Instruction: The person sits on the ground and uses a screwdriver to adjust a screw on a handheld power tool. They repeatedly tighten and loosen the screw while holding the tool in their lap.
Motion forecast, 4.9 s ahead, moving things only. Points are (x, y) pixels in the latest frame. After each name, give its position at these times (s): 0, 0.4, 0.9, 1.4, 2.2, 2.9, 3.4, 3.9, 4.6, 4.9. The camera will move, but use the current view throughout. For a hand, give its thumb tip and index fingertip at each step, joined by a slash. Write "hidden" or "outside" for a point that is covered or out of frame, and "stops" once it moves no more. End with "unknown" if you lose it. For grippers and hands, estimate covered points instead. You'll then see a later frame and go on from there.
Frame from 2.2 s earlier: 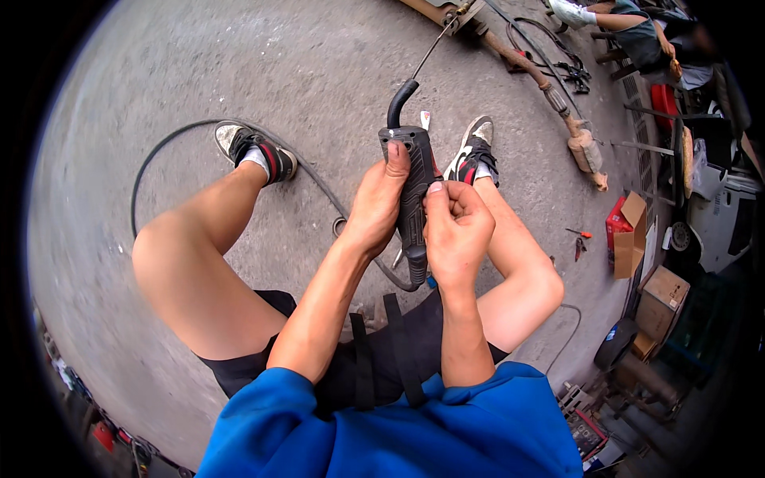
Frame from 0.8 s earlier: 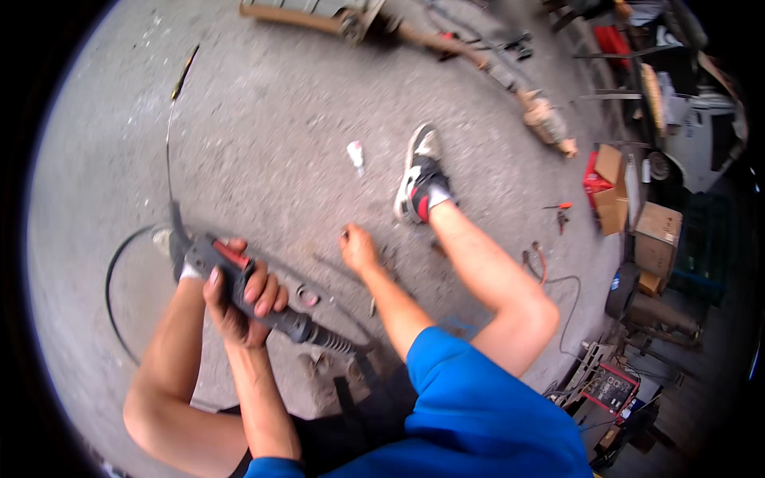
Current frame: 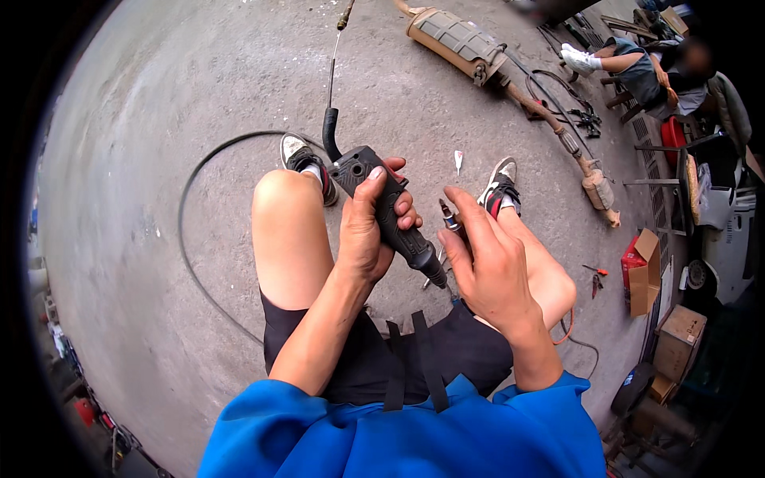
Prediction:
black welding torch with red trigger and cable: (382, 203) (383, 197) (383, 197) (382, 197) (382, 192) (376, 194) (385, 196) (387, 196) (389, 196) (400, 200)
small stubby metal screwdriver: (449, 217) (429, 203) (420, 206) (423, 209) (415, 199) (419, 206) (422, 208) (424, 206) stops
left hand: (375, 167)/(401, 166) (371, 159)/(406, 166) (374, 158)/(409, 164) (374, 159)/(407, 164) (405, 182)/(403, 169) (403, 186)/(399, 172) (411, 188)/(408, 176) (413, 190)/(413, 178) (410, 182)/(416, 182) (422, 186)/(423, 185)
right hand: (447, 231)/(451, 200) (430, 213)/(437, 192) (423, 215)/(426, 196) (421, 218)/(428, 198) (413, 209)/(429, 199) (413, 209)/(433, 220) (417, 216)/(434, 216) (429, 229)/(433, 210) (432, 228)/(437, 220) (434, 208)/(444, 228)

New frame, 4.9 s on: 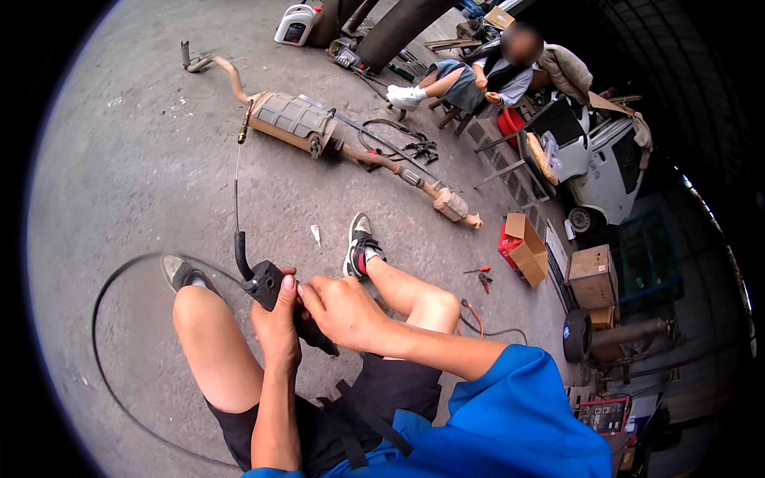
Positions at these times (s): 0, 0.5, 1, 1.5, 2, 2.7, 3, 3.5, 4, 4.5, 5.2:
black welding torch with red trigger and cable: (276, 294) (272, 293) (281, 295) (280, 295) (284, 296) (285, 293) (286, 293) (299, 294) stops
small stubby metal screwdriver: (299, 288) hidden hidden hidden (306, 294) (311, 292) (314, 291) (318, 289) (323, 291) stops
left hand: (288, 277)/(289, 274) (286, 276)/(289, 272) (293, 277)/(296, 274) (291, 277)/(297, 278) (292, 282)/(300, 278) (304, 285)/(300, 276) (299, 289)/(296, 273) (313, 298)/(309, 278) (318, 299)/(310, 276) (325, 302)/(316, 274) (327, 302)/(314, 273)
right hand: (304, 291)/(319, 302) (307, 306)/(311, 295) (307, 292)/(319, 299) (316, 307)/(320, 296) (310, 298)/(322, 299) (317, 307)/(321, 290) (324, 306)/(323, 296) (319, 287)/(326, 300) (339, 305)/(334, 290) (327, 293)/(337, 297) (332, 296)/(336, 297)

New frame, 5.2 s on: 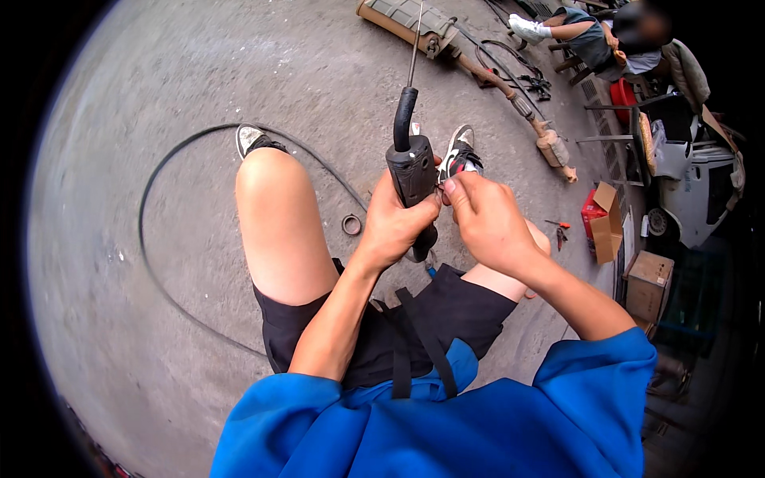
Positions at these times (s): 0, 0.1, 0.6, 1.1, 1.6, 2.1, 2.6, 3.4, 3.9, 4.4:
right hand: (449, 190)/(450, 194) (449, 180)/(447, 201) (459, 208)/(460, 191) (455, 184)/(458, 190) (451, 186)/(453, 190) (460, 201)/(458, 185) (450, 178)/(452, 193) (449, 178)/(448, 198) (455, 209)/(455, 189) (445, 196)/(448, 191)

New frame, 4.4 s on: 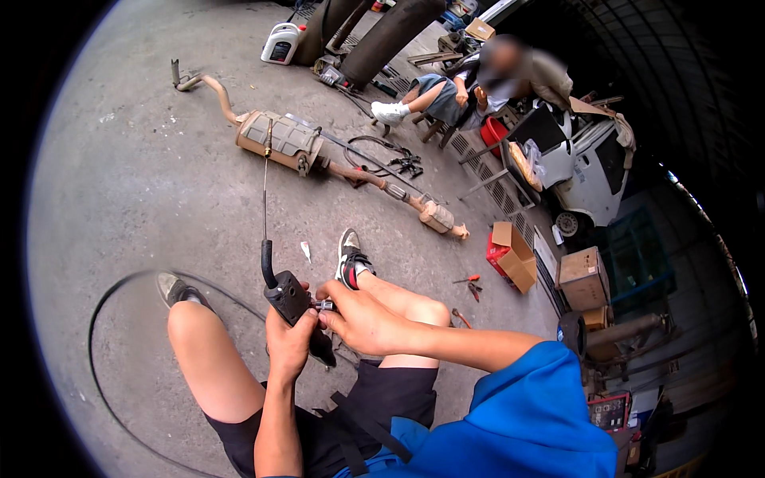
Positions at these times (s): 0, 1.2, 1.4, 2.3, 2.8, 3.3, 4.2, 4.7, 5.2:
black welding torch with red trigger and cable: (295, 306) (316, 296) (307, 291) (310, 285) (311, 285) (307, 285) (305, 285) (301, 285) (313, 287)
left hand: (312, 310)/(303, 287) (329, 305)/(316, 270) (329, 303)/(314, 268) (331, 298)/(316, 264) (334, 292)/(319, 262) (329, 294)/(312, 262) (326, 292)/(310, 265) (326, 295)/(311, 265) (335, 305)/(322, 263)
right hand: (321, 310)/(325, 304) (337, 305)/(334, 291) (330, 300)/(333, 295) (333, 302)/(322, 288) (331, 282)/(335, 288) (329, 302)/(321, 287) (333, 307)/(320, 289) (332, 300)/(318, 286) (336, 302)/(329, 288)

